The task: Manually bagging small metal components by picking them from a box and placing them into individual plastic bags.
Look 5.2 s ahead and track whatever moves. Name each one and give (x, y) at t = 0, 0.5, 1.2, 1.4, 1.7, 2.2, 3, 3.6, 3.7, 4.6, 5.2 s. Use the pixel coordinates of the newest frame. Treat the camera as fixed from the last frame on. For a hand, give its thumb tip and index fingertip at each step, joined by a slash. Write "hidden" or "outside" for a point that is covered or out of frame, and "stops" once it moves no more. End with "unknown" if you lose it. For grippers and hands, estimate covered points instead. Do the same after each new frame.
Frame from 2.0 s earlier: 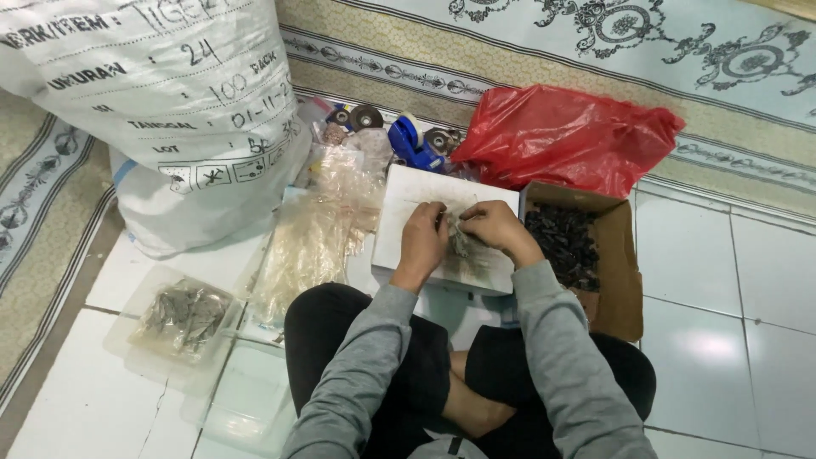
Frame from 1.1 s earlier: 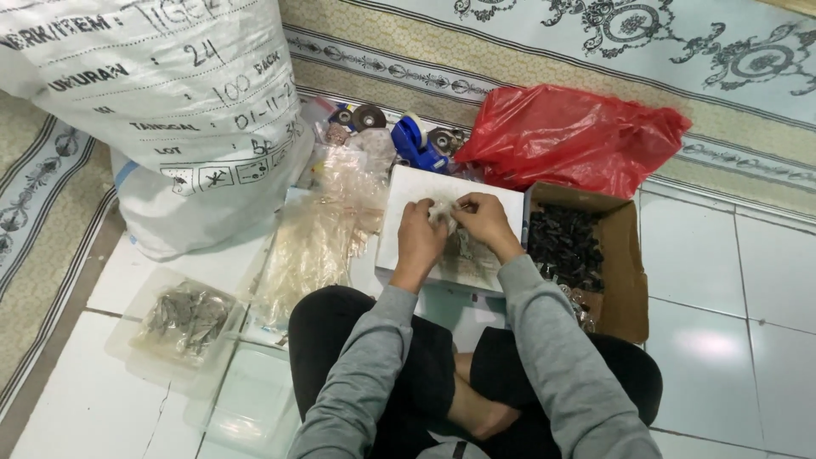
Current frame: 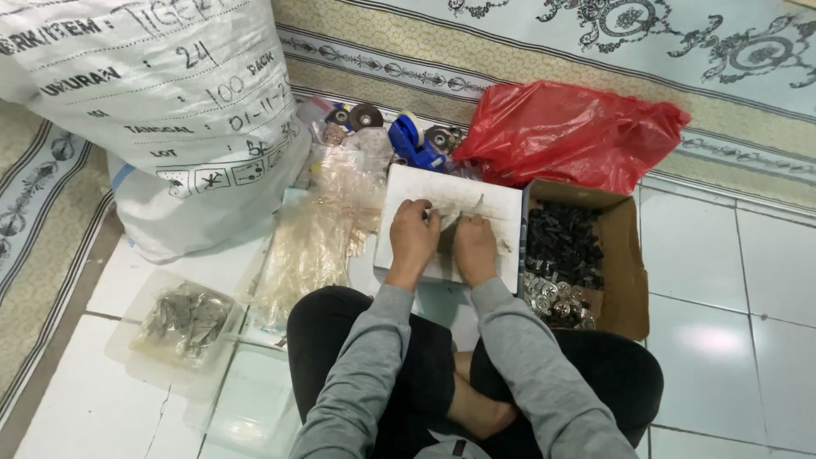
right hand: (468, 230)/(467, 231) (480, 228)/(479, 222) (473, 236)/(485, 225) (462, 245)/(474, 234) (467, 244)/(476, 235) (472, 240)/(477, 232) (452, 212)/(462, 206) (486, 221)/(494, 216) (479, 213)/(493, 211) (474, 217)/(476, 209) (472, 219)/(472, 209)

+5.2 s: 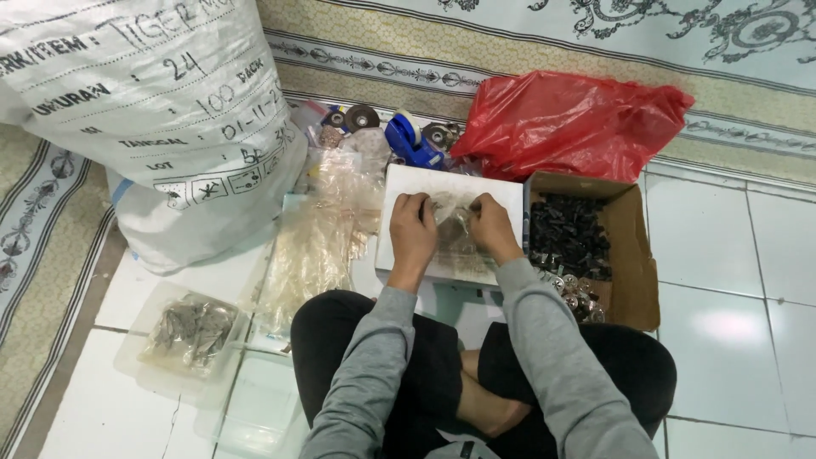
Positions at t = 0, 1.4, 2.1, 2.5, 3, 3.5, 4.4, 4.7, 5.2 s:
small clear plastic bag of metal parts: (453, 223) (453, 232) (448, 229) (460, 230) (463, 232) (469, 239) (458, 243) (457, 247) (451, 226)
left hand: (426, 200)/(428, 198) (433, 207)/(434, 204) (443, 224)/(427, 216) (445, 224)/(448, 219) (454, 229)/(461, 212) (453, 238)/(464, 216) (446, 269)/(446, 267) (440, 279)/(443, 271) (439, 258)/(440, 255)
right hand: (473, 217)/(473, 206) (459, 227)/(474, 217) (454, 226)/(456, 215) (465, 230)/(467, 221) (478, 253)/(466, 237) (484, 273)/(482, 264) (479, 279)/(470, 258) (473, 288)/(471, 246) (459, 231)/(451, 206)

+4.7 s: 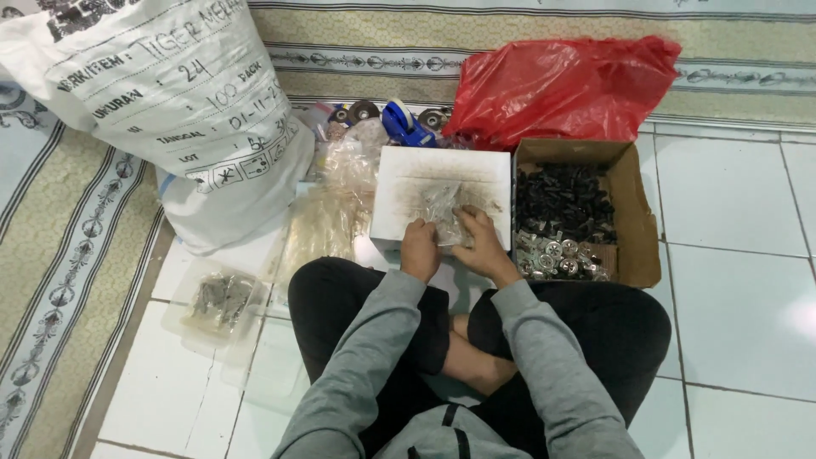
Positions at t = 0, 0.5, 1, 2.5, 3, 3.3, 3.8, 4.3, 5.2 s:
small clear plastic bag of metal parts: (442, 213) (435, 194) (444, 203) (446, 202) (447, 209) (453, 208) (448, 198) (446, 210) (444, 196)
left hand: (432, 247)/(433, 239) (427, 224)/(427, 221) (434, 241)/(433, 235) (442, 236)/(443, 237) (447, 249)/(444, 241) (448, 194)/(440, 173) (440, 241)/(445, 238) (446, 262)/(450, 222) (439, 262)/(451, 227)
right hand: (456, 248)/(452, 209) (443, 197)/(435, 175) (461, 233)/(462, 227) (468, 240)/(470, 234) (474, 250)/(466, 234) (477, 241)/(465, 224) (465, 242)/(459, 226) (471, 258)/(467, 223) (465, 251)/(454, 219)

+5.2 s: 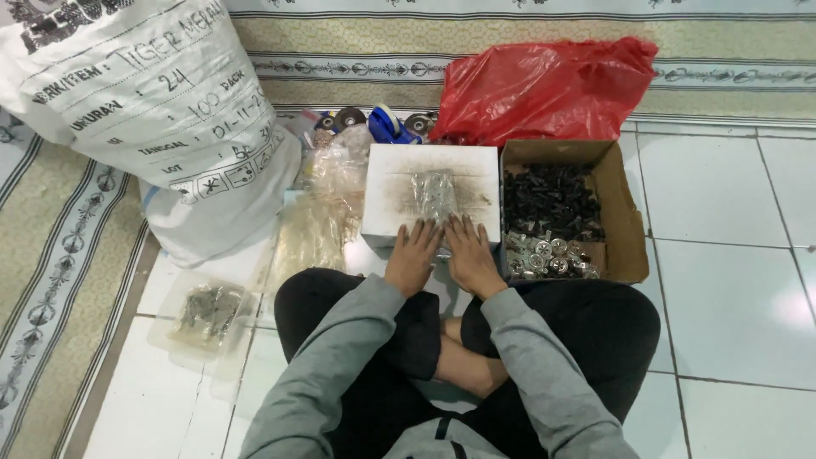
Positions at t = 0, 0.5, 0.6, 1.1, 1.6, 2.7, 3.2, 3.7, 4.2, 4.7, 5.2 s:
left hand: (431, 266)/(441, 231) (432, 251)/(435, 244) (430, 254)/(433, 243) (426, 240)/(430, 235) (426, 239)/(429, 239) (433, 242)/(433, 216) (429, 208)/(426, 218) (446, 227)/(436, 199) (443, 226)/(437, 198) (450, 229)/(439, 200) (464, 237)/(449, 205)
right hand: (456, 255)/(444, 223) (461, 246)/(451, 244) (461, 244)/(452, 241) (458, 228)/(458, 238) (457, 248)/(455, 234) (458, 234)/(449, 224) (453, 200)/(458, 204) (449, 198)/(454, 187) (437, 225)/(441, 202) (430, 227)/(441, 199) (447, 160)/(453, 155)

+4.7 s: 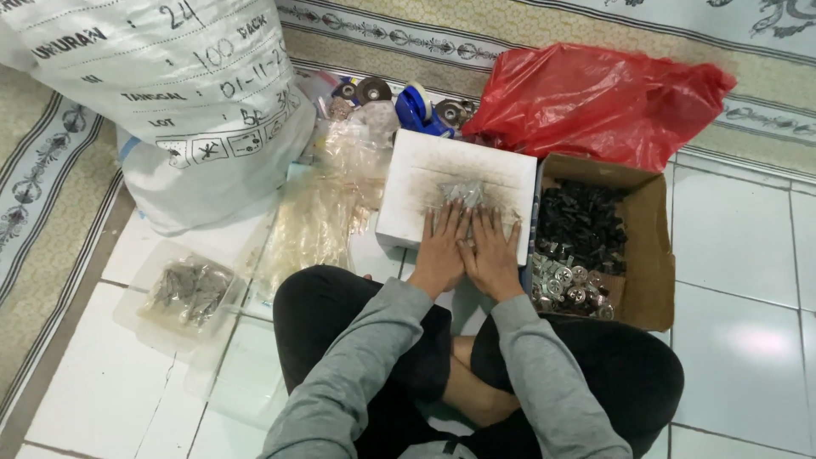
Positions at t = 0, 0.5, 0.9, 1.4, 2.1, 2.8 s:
left hand: (478, 245)/(470, 210) (492, 256)/(480, 218) (494, 258)/(480, 220) stops
right hand: (458, 240)/(472, 209) (485, 166)/(491, 161) (450, 115)/(457, 135) (451, 100)/(450, 99) (431, 106)/(432, 110) (440, 118)/(444, 123)

